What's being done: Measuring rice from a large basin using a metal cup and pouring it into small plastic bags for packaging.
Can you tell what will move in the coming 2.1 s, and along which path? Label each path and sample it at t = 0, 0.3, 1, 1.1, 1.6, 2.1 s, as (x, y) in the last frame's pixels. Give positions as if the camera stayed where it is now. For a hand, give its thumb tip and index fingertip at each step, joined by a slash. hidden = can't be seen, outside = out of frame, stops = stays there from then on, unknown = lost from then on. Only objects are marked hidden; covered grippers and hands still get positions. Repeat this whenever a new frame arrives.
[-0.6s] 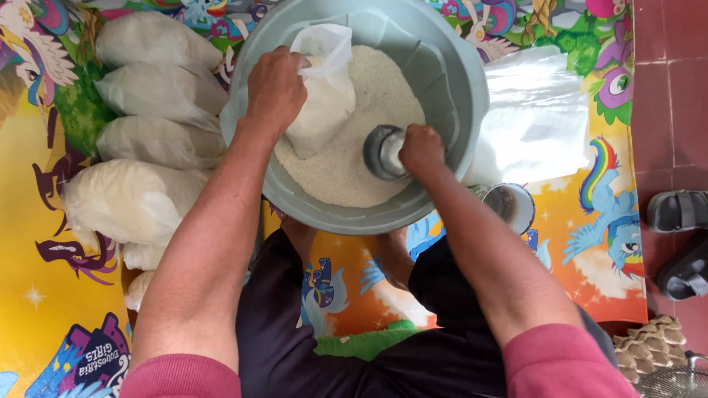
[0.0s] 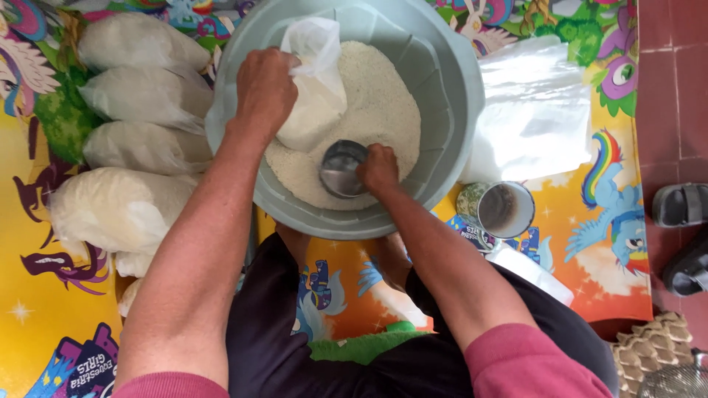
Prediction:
metal measuring cup: (344, 169) (372, 152) (360, 168) stops
left hand: (283, 76)/(298, 62) (287, 73)/(295, 64) (298, 84)/(297, 69) (299, 90)/(296, 75) (282, 104)/(244, 80) (259, 106)/(263, 99)
right hand: (371, 168)/(367, 162) (396, 146)/(398, 143) (380, 128)/(399, 133) (371, 65)/(390, 87) (341, 51)/(353, 48) (376, 168)/(383, 174)

